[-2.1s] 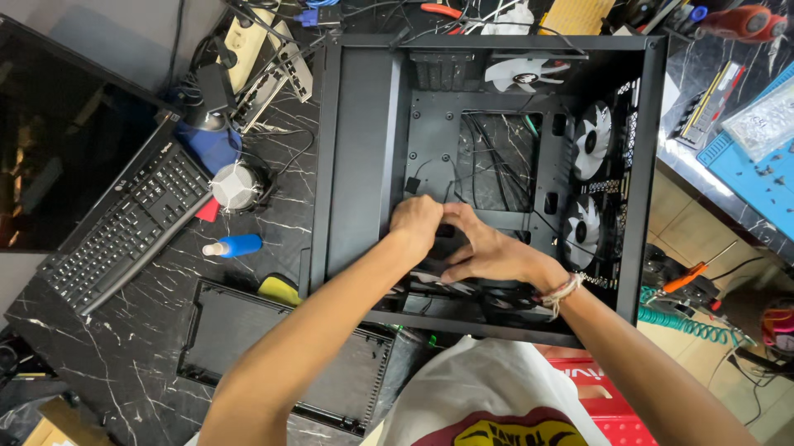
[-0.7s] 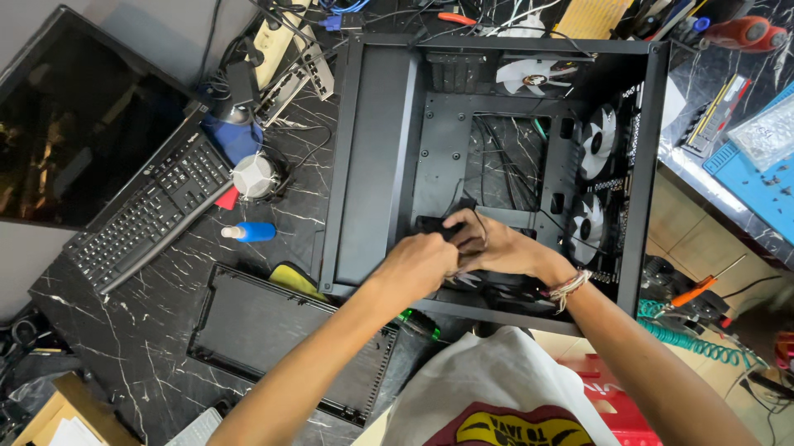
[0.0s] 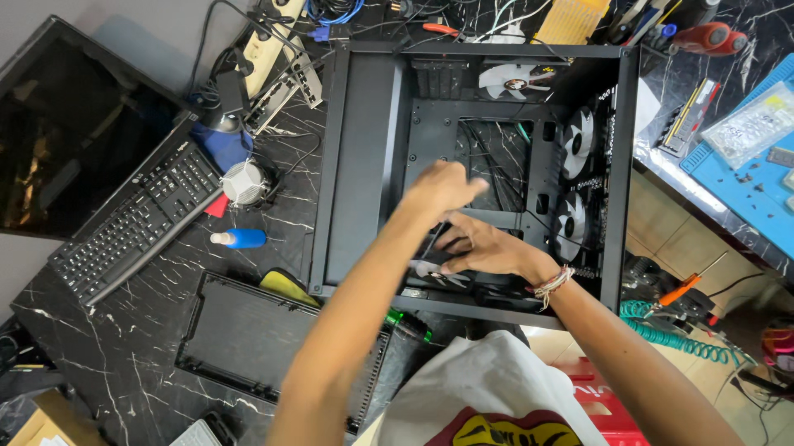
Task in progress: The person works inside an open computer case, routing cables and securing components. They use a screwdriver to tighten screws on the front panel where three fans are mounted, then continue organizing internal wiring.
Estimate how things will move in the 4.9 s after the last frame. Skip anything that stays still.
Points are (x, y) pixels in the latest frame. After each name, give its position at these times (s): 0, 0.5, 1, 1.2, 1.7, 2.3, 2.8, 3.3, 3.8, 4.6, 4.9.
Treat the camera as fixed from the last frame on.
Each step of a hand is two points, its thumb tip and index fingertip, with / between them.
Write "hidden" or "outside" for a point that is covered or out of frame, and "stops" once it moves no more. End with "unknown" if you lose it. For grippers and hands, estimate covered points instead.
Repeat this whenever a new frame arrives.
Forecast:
left hand: (485, 197)/(459, 203) (407, 232)/(413, 245) (438, 274)/(441, 278) (422, 271)/(433, 278) (458, 288)/(441, 281) (425, 293)/(422, 297) (495, 374)/(492, 373) (441, 290)/(447, 295) (413, 276)/(426, 268) (406, 274)/(425, 268) (408, 270)/(426, 257)
right hand: (442, 274)/(433, 221) (437, 276)/(423, 249) (437, 275)/(423, 252) (437, 275)/(426, 249) (446, 279)/(427, 257) (444, 285)/(426, 252) (447, 285)/(439, 257) (443, 285)/(434, 266) (457, 244)/(449, 237) (461, 225)/(452, 202) (471, 261)/(464, 259)

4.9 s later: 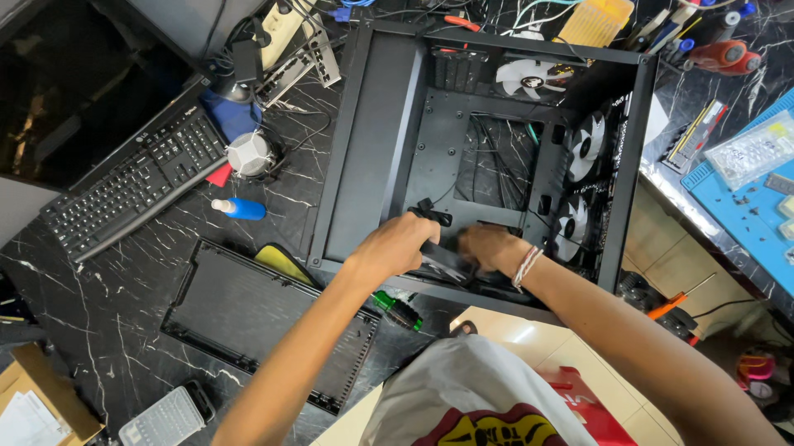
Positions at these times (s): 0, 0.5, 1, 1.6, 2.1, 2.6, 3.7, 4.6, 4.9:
left hand: (411, 254)/(430, 243) (416, 254)/(432, 240) (410, 264)/(420, 255) (415, 257)/(428, 246) (441, 265)/(445, 246) (450, 279)/(454, 250) (442, 283)/(456, 262) (452, 289)/(468, 274) (451, 281)/(458, 274)
right hand: (471, 255)/(464, 252) (496, 243)/(488, 243) (491, 218)/(502, 200) (509, 201)/(513, 180) (489, 187)/(522, 218) (480, 250)/(514, 260) (464, 287)/(462, 281) (454, 291)/(450, 287) (464, 278)/(486, 300)

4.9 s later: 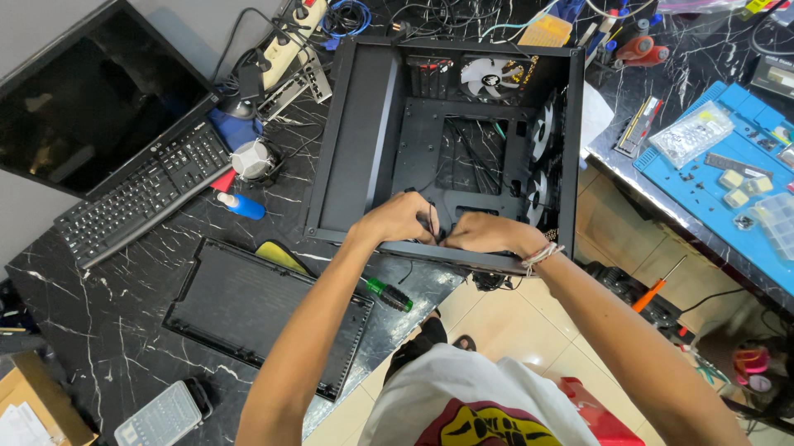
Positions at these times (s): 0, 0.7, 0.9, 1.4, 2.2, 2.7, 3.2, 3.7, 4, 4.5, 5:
left hand: (434, 242)/(439, 236) (432, 245)/(433, 234) (435, 244)/(434, 238) (416, 238)/(429, 234) (444, 314)/(437, 309) (484, 333)/(476, 342) (553, 317)/(552, 316) (660, 265)/(647, 270) (663, 159)/(651, 166) (608, 40)/(602, 55) (504, 92)/(494, 94)
right hand: (446, 243)/(466, 261) (419, 284)/(427, 281) (415, 263)/(431, 268) (429, 344)/(437, 341) (442, 371)/(445, 357) (487, 328)/(485, 322) (558, 317)/(559, 306) (653, 293)/(654, 285) (684, 233)/(681, 227) (643, 58)/(618, 84) (529, 95)/(527, 94)

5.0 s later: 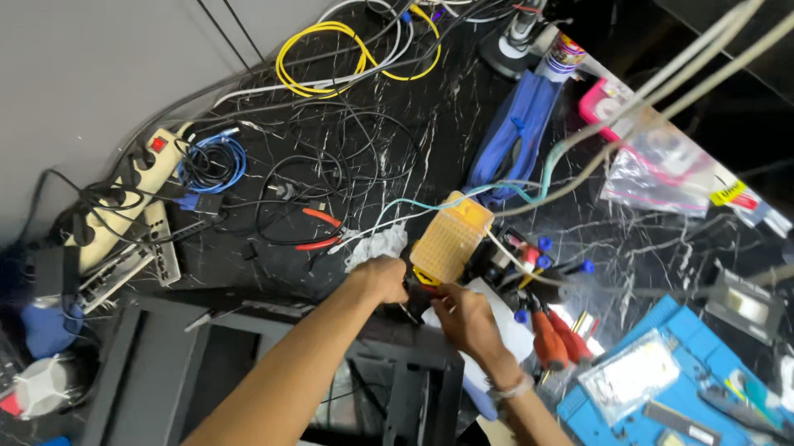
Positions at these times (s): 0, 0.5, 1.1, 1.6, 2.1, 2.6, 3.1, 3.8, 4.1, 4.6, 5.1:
red and black needle-nose pliers: hidden hidden (415, 298) (405, 258) (422, 235) (361, 342) outside outside outside outside outside
left hand: (403, 293)/(395, 284) (412, 290)/(399, 287) (398, 293)/(383, 293) (382, 249)/(382, 220) (386, 241)/(388, 213) (280, 427)/(263, 376) outside outside outside outside outside
right hand: (433, 300)/(434, 294) (424, 305)/(433, 299) (422, 301)/(428, 289) (412, 281)/(417, 278) (421, 244)/(419, 233) (373, 383)/(352, 362) outside outside outside outside outside

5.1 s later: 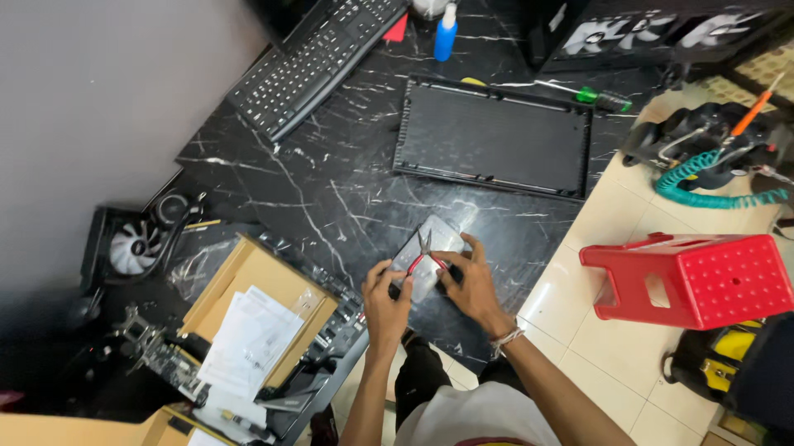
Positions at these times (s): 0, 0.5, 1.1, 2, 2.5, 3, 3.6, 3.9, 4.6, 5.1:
red and black needle-nose pliers: (424, 255) (403, 287) (403, 287) hidden hidden hidden hidden hidden hidden hidden
left hand: (411, 282)/(405, 277) (392, 314)/(383, 311) (542, 258)/(526, 281) (732, 73)/(721, 76) (665, 75)/(665, 79) (675, 78)/(665, 78) (700, 70)/(683, 68) outside outside outside
right hand: (441, 273)/(434, 253) (413, 309)/(412, 285) (577, 254)/(578, 243) (735, 84)/(734, 73) (672, 90)/(664, 87) (686, 107)/(674, 123) (683, 118)/(672, 132) (670, 124)/(658, 135) (670, 58)/(664, 59) (659, 84)/(650, 77)

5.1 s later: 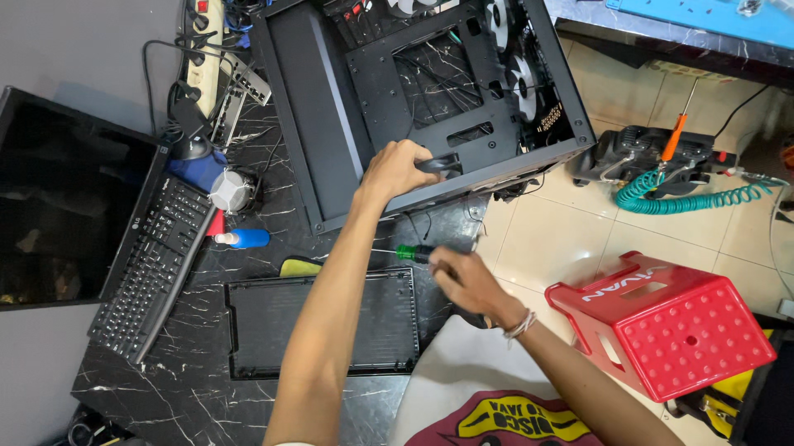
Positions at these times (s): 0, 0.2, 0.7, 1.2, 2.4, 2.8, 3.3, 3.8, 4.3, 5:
left hand: (440, 183)/(435, 174) (441, 175)/(434, 175) (439, 179)/(429, 188) (452, 174)/(431, 187) (451, 172)/(439, 189) (449, 172)/(432, 189) (450, 158)/(438, 184) (468, 164)/(451, 181) (487, 173)/(462, 191) (476, 163)/(452, 180)
right hand: (437, 274)/(426, 269) (440, 281)/(433, 283) (421, 261)/(420, 276) (417, 267)/(405, 263) (429, 251)/(423, 244) (456, 214)/(466, 208) (474, 206)/(465, 210) (507, 196)/(534, 184) (536, 188)/(579, 160) (528, 182)/(571, 157)

